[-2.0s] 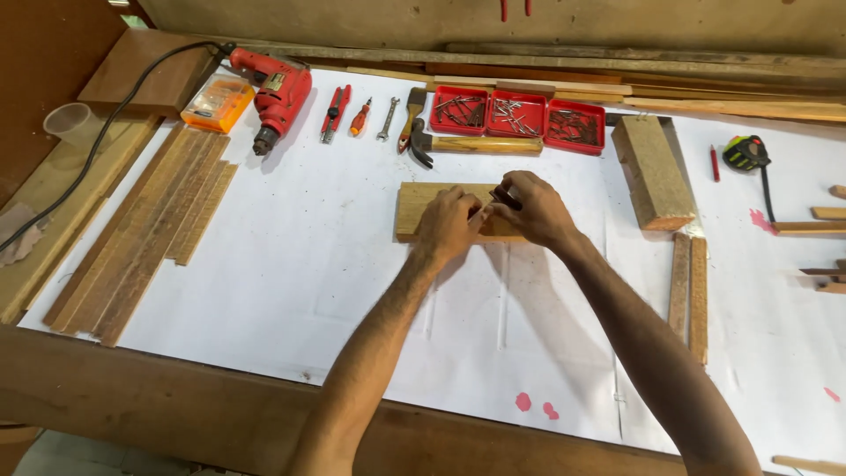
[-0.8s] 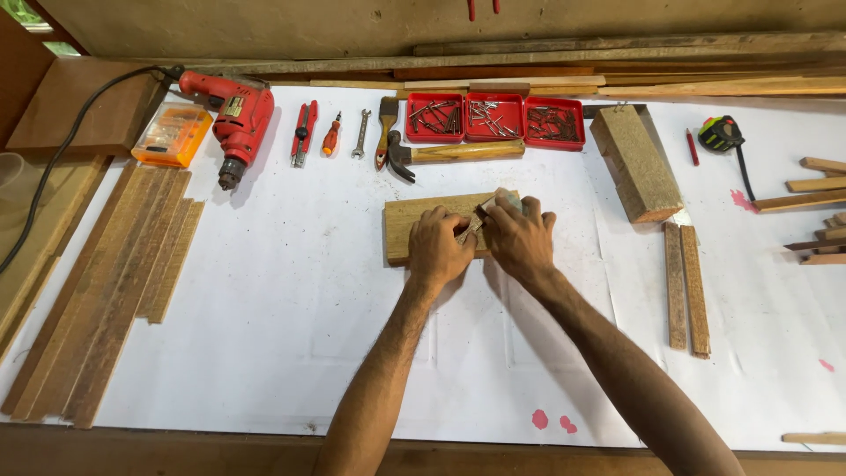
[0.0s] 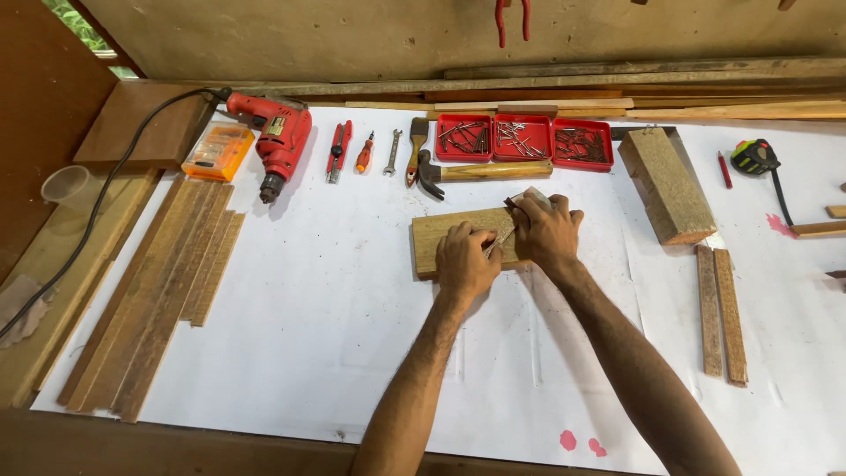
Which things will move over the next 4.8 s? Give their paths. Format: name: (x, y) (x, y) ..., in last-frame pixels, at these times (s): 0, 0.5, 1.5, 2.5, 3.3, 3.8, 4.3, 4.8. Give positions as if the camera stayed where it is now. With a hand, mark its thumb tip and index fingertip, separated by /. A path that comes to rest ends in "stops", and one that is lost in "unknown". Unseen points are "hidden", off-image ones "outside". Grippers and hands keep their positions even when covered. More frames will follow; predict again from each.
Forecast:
sanding block with sandpaper: (526, 202) (518, 216) (519, 216) (517, 218) (516, 204) (518, 202) (530, 203) (582, 241)
short thin wooden strip: (502, 234) (494, 243) (493, 235) (498, 233) (496, 231) (497, 233) (507, 232) (526, 242)
right hand: (517, 216)/(518, 206) (506, 234)/(509, 221) (501, 239)/(505, 225) (507, 236)/(509, 223) (508, 222)/(510, 208) (510, 215)/(513, 208) (521, 215)/(523, 208) (580, 254)/(576, 251)

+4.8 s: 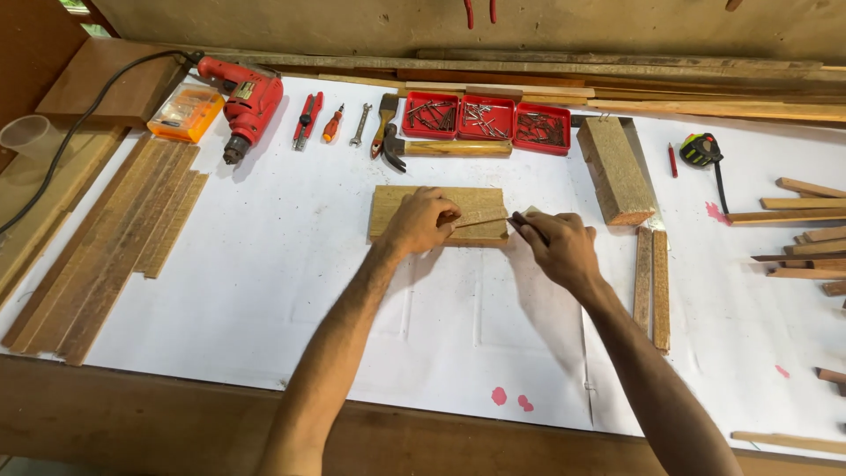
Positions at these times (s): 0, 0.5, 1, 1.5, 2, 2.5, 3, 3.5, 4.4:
sanding block with sandpaper: (526, 218) (488, 226) (446, 191) (439, 194) (483, 215) (433, 177) (434, 184) (481, 221) (546, 228)
short thin wooden strip: (477, 218) (455, 213) (425, 194) (424, 202) (444, 205) (459, 216) (459, 220) (442, 207) (454, 234)
left hand: (453, 231)/(457, 216) (435, 198)/(435, 196) (417, 192)/(423, 187) (417, 200)/(418, 182) (415, 192)/(420, 184) (406, 187)/(413, 164) (402, 191)/(409, 167) (413, 189)/(412, 180) (478, 219)/(480, 214)
right hand: (523, 229)/(521, 228) (491, 243)/(491, 230) (442, 212)/(443, 200) (437, 217)/(439, 200) (485, 242)/(478, 228) (428, 201)/(424, 190) (432, 209)/(427, 197) (484, 243)/(476, 231) (546, 237)/(543, 222)

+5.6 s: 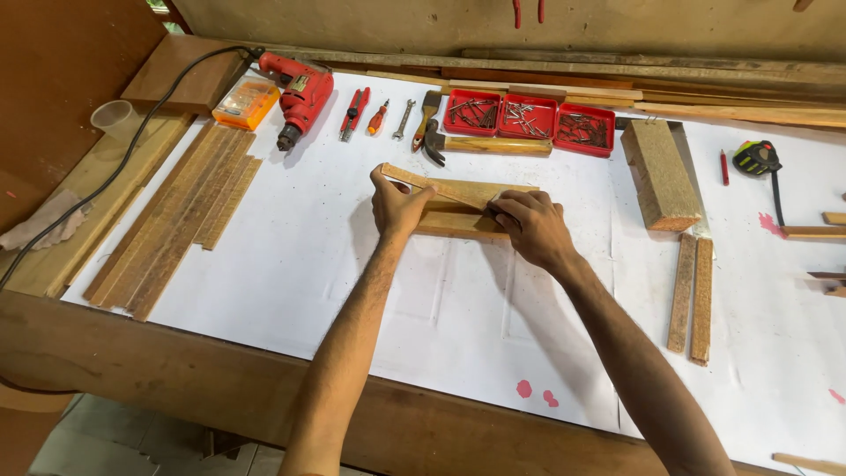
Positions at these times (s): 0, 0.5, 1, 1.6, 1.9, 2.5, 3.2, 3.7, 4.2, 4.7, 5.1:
sanding block with sandpaper: (497, 209) (474, 202) (441, 192) (494, 207) (449, 195) (467, 199) (442, 197) (493, 208) (505, 205) (440, 211) (496, 184)
short thin wooden strip: (439, 190) (438, 199) (424, 195) (443, 203) (430, 200) (434, 204) (423, 203) (443, 208) (443, 217) (455, 201) (446, 206)
left hand: (436, 189)/(387, 169) (426, 198)/(395, 183) (420, 195)/(392, 180) (424, 199)/(395, 190) (425, 198)/(392, 184) (422, 198)/(394, 185) (421, 202)/(390, 188) (424, 204)/(395, 191) (403, 229)/(394, 216) (411, 229)/(406, 222) (412, 228)/(406, 230)
right hand: (499, 218)/(494, 205) (473, 216)/(466, 202) (436, 205)/(431, 190) (490, 225)/(482, 208) (448, 201)/(440, 190) (462, 217)/(453, 201) (433, 211)/(428, 196) (486, 228)/(480, 211) (494, 215)/(495, 204) (429, 227)/(428, 208) (481, 190)/(487, 182)

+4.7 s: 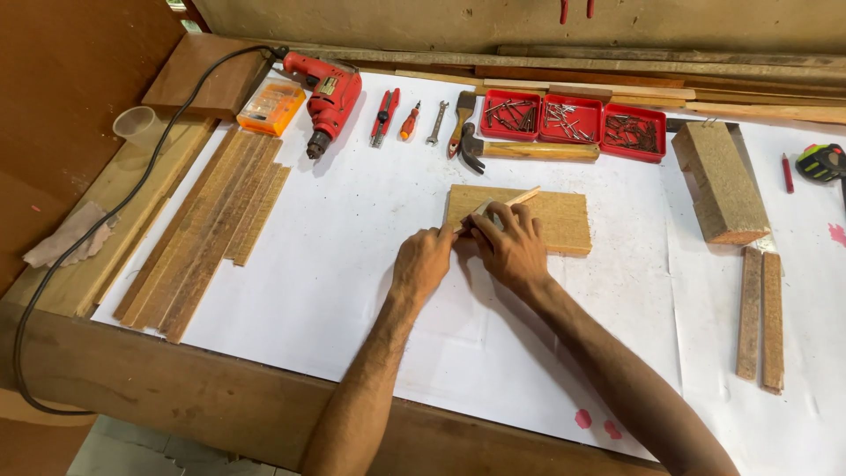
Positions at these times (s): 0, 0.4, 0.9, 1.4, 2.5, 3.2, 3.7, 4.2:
sanding block with sandpaper: (480, 217) (536, 185) (467, 220) (532, 181) (499, 171) (538, 202) stops
short thin wooden strip: (500, 208) (492, 215) (501, 207) (493, 214) (473, 213) (420, 193) (292, 193) (286, 207)
left hand: (453, 238)/(446, 230) (454, 237)/(447, 238) (450, 237)/(447, 231) (452, 236)/(447, 237) (456, 234)/(449, 256) (386, 220)/(378, 215) (264, 214)/(257, 208) (264, 226)/(252, 220)
right hand: (474, 238)/(473, 217) (528, 196)/(533, 187) (459, 231)/(461, 220) (521, 190)/(527, 182) (495, 169)/(500, 168) (466, 198)/(469, 168) (319, 199)/(309, 181) (280, 198)/(280, 199)

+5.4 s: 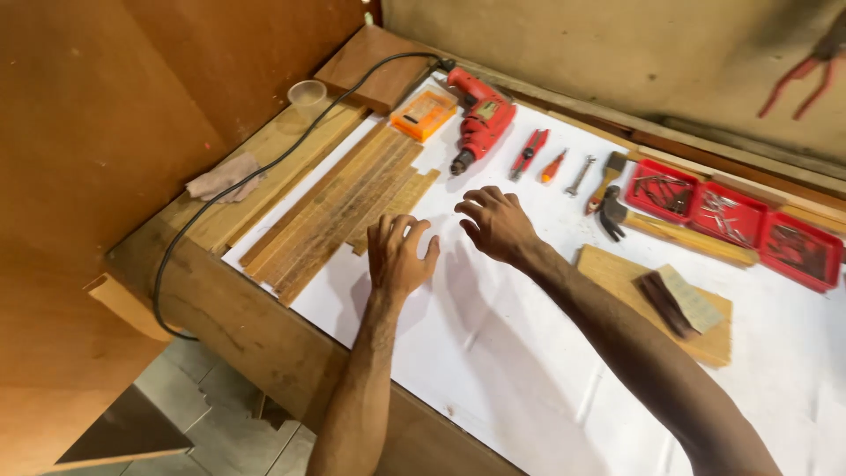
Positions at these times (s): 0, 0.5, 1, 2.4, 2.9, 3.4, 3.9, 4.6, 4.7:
sanding block with sandpaper: (677, 300) (677, 300) (677, 300) (677, 300) (677, 300) (686, 309) (695, 295) (685, 269) (684, 271)
short thin wooden strip: outside outside outside outside outside (706, 296) (681, 303) (679, 295) (676, 295)
left hand: (436, 239)/(427, 226) (606, 286)/(611, 260) outside outside (831, 375)/(826, 354) (650, 305)/(656, 290) (657, 316)/(655, 291) (663, 310)/(649, 294) (662, 310)/(648, 295)
right hand: (463, 222)/(461, 208) (652, 285)/(652, 265) outside outside outside (684, 330)/(709, 299) (703, 320)/(709, 295) (686, 289)/(685, 277) (685, 289)/(684, 276)

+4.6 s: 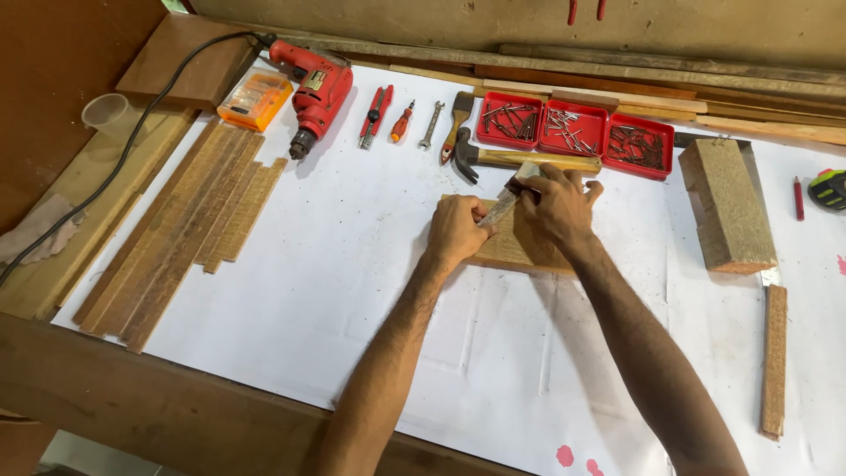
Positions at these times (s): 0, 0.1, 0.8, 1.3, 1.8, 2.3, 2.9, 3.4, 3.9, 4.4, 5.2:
sanding block with sandpaper: (524, 180) (521, 182) (519, 175) (518, 201) (519, 192) (515, 204) (512, 218) (540, 196) (518, 215) (533, 194) (543, 197)
short thin wooden strip: (498, 209) (496, 210) (495, 211) (491, 226) (493, 227) (487, 233) (478, 234) (495, 222) (486, 232) (496, 224) (496, 218)
left hand: (497, 227)/(484, 215) (497, 226)/(484, 216) (498, 227)/(485, 217) (489, 236)/(481, 229) stops
right hand: (520, 199)/(519, 188) (516, 200)/(515, 187) (508, 180)/(519, 174) (511, 212)/(517, 201) (510, 204)/(515, 197) (500, 221)/(508, 213) (497, 237)/(505, 222) (526, 204)/(534, 201) (504, 232)/(511, 222) (520, 203)/(528, 200) (531, 210)/(540, 200)

